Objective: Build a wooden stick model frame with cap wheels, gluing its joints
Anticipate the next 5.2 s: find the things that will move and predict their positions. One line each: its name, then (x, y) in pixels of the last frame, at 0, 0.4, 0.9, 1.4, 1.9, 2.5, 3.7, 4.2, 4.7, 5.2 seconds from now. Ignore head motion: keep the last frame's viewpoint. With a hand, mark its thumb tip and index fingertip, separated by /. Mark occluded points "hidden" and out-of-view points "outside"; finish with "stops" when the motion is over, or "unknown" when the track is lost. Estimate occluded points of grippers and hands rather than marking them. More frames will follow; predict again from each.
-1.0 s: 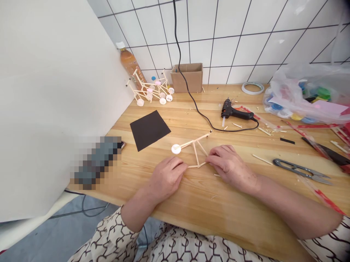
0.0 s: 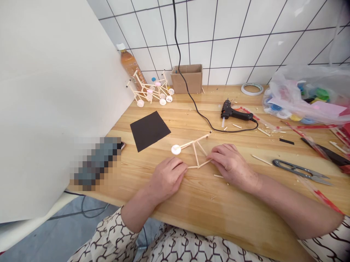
wooden stick model frame with white cap wheel: (195, 148) (195, 148) (195, 148) (196, 148) (196, 148) (196, 146) (193, 138) (193, 137) (197, 135) (199, 137)
thin wooden stick: (192, 167) (191, 167) (191, 167) (189, 167) (189, 167) (189, 167) (187, 159) (189, 156) (197, 156) (200, 157)
left hand: (184, 169)/(188, 170) (185, 169)/(188, 168) (185, 169)/(188, 168) (181, 153)/(185, 152) (193, 146)/(193, 144) (191, 142)/(192, 144) (184, 132)/(184, 135) (185, 132)/(185, 135) (189, 133)/(188, 135) (190, 134)/(190, 137)
right hand: (213, 159)/(207, 161) (216, 156)/(210, 158) (215, 157)/(210, 159) (215, 157)/(211, 160) (216, 158)/(212, 160) (216, 157)/(212, 160) (217, 156)/(212, 159) (214, 160)/(209, 162) (197, 163)/(196, 162) (196, 163)/(195, 166)

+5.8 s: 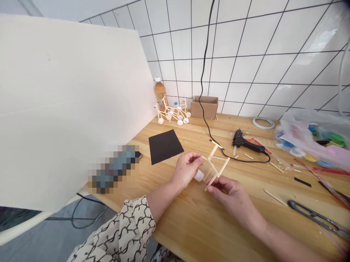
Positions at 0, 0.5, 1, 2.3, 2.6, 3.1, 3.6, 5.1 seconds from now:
wooden stick model frame with white cap wheel: (212, 162) (212, 161) (212, 162) (211, 162) (211, 160) (209, 160) (209, 159) (204, 161)
thin wooden stick: (211, 182) (210, 183) (211, 182) (210, 184) (210, 187) (209, 192) (219, 184) (235, 209)
left hand: (204, 158)/(203, 160) (204, 158)/(203, 160) (204, 158)/(203, 160) (204, 158)/(202, 160) (203, 157)/(202, 159) (202, 156)/(201, 158) (200, 155)/(200, 157) (196, 153)/(198, 155)
right hand: (207, 187)/(206, 190) (208, 187)/(208, 190) (208, 187)/(206, 189) (207, 187)/(208, 192) (207, 189)/(209, 197) (207, 195)/(206, 203) (217, 189)/(214, 195) (263, 219)/(244, 222)

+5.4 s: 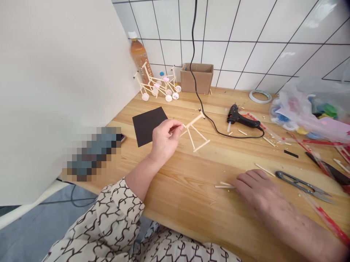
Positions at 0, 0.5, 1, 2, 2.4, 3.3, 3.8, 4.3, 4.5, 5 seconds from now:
wooden stick model frame with white cap wheel: (191, 135) (186, 129) (159, 113) (191, 134) (198, 135) (195, 136) stops
thin wooden stick: (226, 184) (225, 184) (230, 180) (235, 170) (238, 170) (238, 177) (250, 165) (305, 141) (313, 139) (234, 164)
thin wooden stick: (223, 187) (223, 187) (223, 187) (233, 175) (235, 172) (229, 173) (223, 175) (221, 170) (221, 171) (223, 177)
left hand: (181, 127)/(183, 127) (177, 123)/(177, 123) (150, 108)/(149, 111) (181, 128)/(181, 128) (187, 128)/(189, 130) (229, 179)/(224, 170) (226, 177)/(222, 179) (214, 177)/(215, 180) (212, 175)/(214, 180) (215, 178)/(216, 183)
right hand: (246, 190)/(236, 196) (246, 188)/(239, 197) (242, 183)/(241, 192) (245, 178)/(239, 181) (246, 178)/(242, 184) (245, 186)/(241, 195) (250, 175)/(242, 180) (293, 149)/(289, 152) (298, 148)/(295, 149) (238, 168)/(235, 171)

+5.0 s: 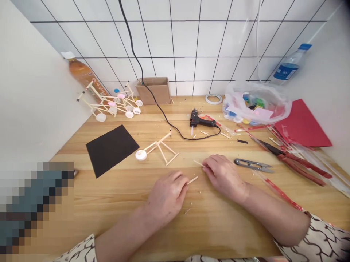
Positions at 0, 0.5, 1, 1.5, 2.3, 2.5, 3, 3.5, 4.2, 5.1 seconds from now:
short wooden stick: (205, 132) (205, 132) (205, 132) (202, 129) (161, 172) (164, 171) (165, 170) (172, 177) (169, 185) (174, 170)
left hand: (186, 184)/(188, 188) (183, 177)/(186, 183) (180, 167)/(184, 167) (166, 159)/(170, 158) (163, 168)/(161, 170) (163, 167)/(163, 170) (165, 164)/(163, 168) (173, 172)/(170, 176) (174, 177)/(171, 180) (169, 166)/(172, 169)
right hand: (205, 167)/(203, 170) (227, 157)/(227, 160) (217, 138)/(216, 141) (200, 132)/(201, 134) (182, 164)/(182, 166) (183, 165)/(182, 168) (180, 186)/(176, 190) (172, 217)/(172, 223) (184, 177)/(182, 181) (175, 177)/(178, 178)

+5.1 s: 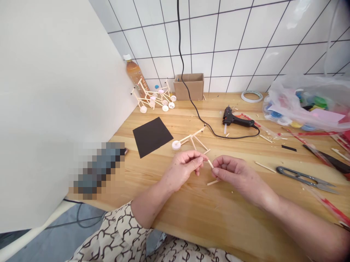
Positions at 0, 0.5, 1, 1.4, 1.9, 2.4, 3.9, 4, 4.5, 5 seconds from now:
wooden stick model frame with white cap wheel: (193, 140) (193, 140) (194, 142) (194, 141) (190, 141) (187, 150) (186, 154) (187, 153) (189, 157) (189, 157)
short wooden stick: (211, 164) (215, 157) (218, 153) (219, 153) (223, 148) (217, 153) (191, 158) (191, 158) (191, 153) (189, 152)
left hand: (206, 159)/(207, 163) (208, 170)/(205, 174) (195, 145)/(186, 143) (189, 138)/(189, 135) (183, 138)/(184, 139) (182, 149)/(182, 150) (188, 160)/(188, 159) (188, 159)/(189, 159) (187, 154)/(187, 154) (186, 153)/(185, 152)
right hand: (211, 170)/(212, 172) (216, 162)/(220, 176) (219, 157)/(222, 169) (220, 157)/(223, 167) (225, 154)/(228, 163) (220, 158)/(224, 165) (197, 157)/(201, 164) (196, 158)/(201, 165) (198, 154)/(198, 158) (196, 152)/(196, 157)

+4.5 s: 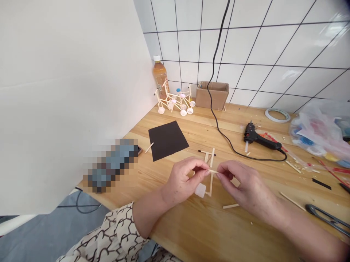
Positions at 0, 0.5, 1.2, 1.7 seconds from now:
right hand: (220, 173)/(220, 177) (219, 171)/(218, 176) (221, 170)/(220, 172) (260, 140)/(260, 140)

